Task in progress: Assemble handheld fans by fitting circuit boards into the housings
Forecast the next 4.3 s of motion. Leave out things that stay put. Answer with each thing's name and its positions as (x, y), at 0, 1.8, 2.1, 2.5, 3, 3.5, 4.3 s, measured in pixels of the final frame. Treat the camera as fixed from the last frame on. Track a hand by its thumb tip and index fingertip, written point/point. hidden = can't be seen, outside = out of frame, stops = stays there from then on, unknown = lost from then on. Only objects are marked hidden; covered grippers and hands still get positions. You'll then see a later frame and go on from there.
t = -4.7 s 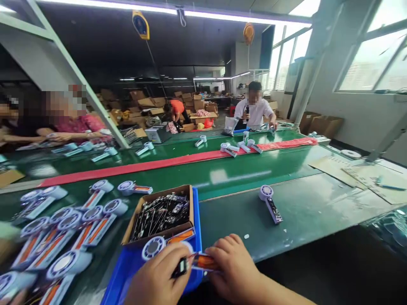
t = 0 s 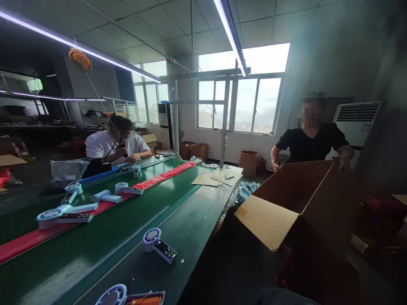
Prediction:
lavender fan housing with orange battery: (130, 297) (130, 297) (130, 297) (130, 297) (130, 297) (116, 287) outside

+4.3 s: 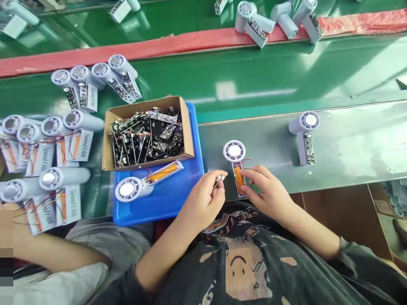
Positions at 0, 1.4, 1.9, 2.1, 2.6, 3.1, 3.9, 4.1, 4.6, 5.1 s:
narrow black circuit board: (219, 180) hidden hidden hidden hidden hidden (218, 178) (212, 176) (208, 177) (218, 181)
pair of lavender fans with loose circuit boards: (78, 86) hidden hidden hidden (269, 137) (285, 139) stops
pair of lavender fans with fitted circuit boards: (116, 78) (135, 72) (215, 73) (266, 74) (336, 148) (340, 138) stops
right hand: (244, 184)/(239, 174) (101, 72)/(107, 61) unknown

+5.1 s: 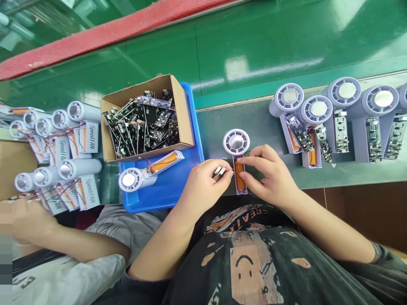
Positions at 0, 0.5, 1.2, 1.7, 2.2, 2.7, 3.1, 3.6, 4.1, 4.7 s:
narrow black circuit board: (219, 173) (214, 173) (217, 177) (234, 182) (214, 177) (220, 174) (217, 169) (208, 171) (217, 171) (226, 173)
left hand: (228, 171)/(230, 173) (224, 172)/(226, 175) (225, 175)/(227, 178) (227, 180)/(233, 177) (228, 175)/(229, 166) (224, 171)/(230, 169) (234, 169)/(233, 168) (227, 172)/(225, 166) (233, 170)/(227, 166) (225, 174)/(230, 167)
right hand: (244, 170)/(236, 163) (246, 181)/(238, 175) (250, 158)/(244, 154) (241, 154)/(241, 152) (253, 151)/(250, 153) (265, 144)/(262, 144) (235, 175)/(232, 166) (238, 166)/(233, 166) (240, 165)/(237, 169) (237, 165)/(241, 175)

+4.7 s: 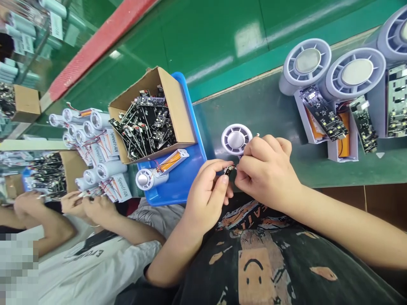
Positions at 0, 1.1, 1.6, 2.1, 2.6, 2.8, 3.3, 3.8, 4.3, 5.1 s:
narrow black circuit board: (228, 172) (230, 169) (231, 170) (227, 170) (223, 174) (224, 173) (223, 180) (227, 170) (227, 166) (228, 173)
left hand: (226, 174)/(232, 165) (230, 174)/(236, 162) (231, 176)/(237, 163) (226, 173)/(233, 162) (222, 178)/(228, 168) (222, 176)/(227, 167) (223, 172)/(228, 163) (225, 179)/(235, 173) (230, 178)/(236, 180) (229, 174)/(229, 161)
right hand: (240, 162)/(246, 173) (240, 160)/(247, 172) (244, 159)/(249, 172) (263, 159)/(259, 158) (262, 169)/(250, 170) (256, 161)/(257, 159) (236, 164)/(226, 165) (236, 173)/(236, 180) (239, 177)/(237, 182) (245, 161)/(248, 173)

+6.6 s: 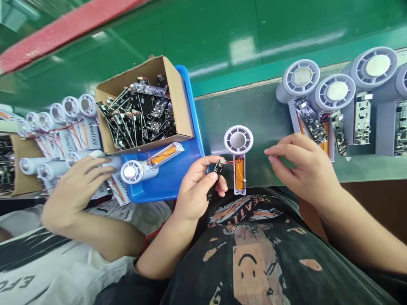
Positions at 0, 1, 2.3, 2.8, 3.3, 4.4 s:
narrow black circuit board: (216, 175) (222, 170) (230, 177) (253, 178) (260, 193) (260, 188)
left hand: (219, 172)/(220, 161) (223, 176)/(223, 162) (230, 182)/(236, 170) (239, 273)/(247, 181) (239, 182)/(260, 164) (237, 170)/(242, 169)
right hand: (268, 159)/(260, 158) (239, 165)/(234, 163) (237, 169)/(236, 169) (246, 193)/(252, 192) (251, 199)/(246, 196) (253, 181)/(255, 184)

